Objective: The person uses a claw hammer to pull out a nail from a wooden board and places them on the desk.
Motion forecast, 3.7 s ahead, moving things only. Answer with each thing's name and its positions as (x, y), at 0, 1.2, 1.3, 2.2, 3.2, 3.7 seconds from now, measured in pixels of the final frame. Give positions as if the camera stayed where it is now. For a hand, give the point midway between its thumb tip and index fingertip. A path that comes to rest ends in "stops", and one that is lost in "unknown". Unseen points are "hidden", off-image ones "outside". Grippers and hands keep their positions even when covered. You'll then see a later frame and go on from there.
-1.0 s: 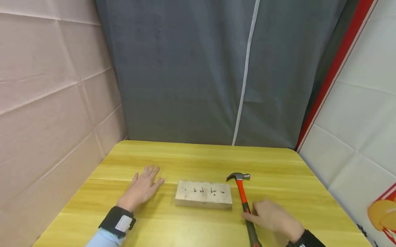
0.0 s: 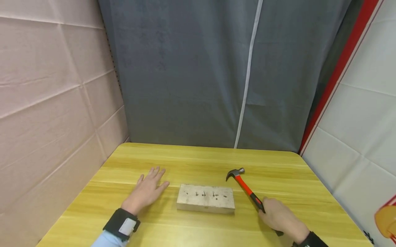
red and black claw hammer: (251, 195) (248, 187) (247, 185) (226, 186) (217, 194) (215, 192)
left hand: (167, 176) (175, 179) (176, 179) (197, 181) (201, 188) (199, 188)
right hand: (264, 216) (263, 202) (261, 201) (243, 201) (234, 206) (231, 204)

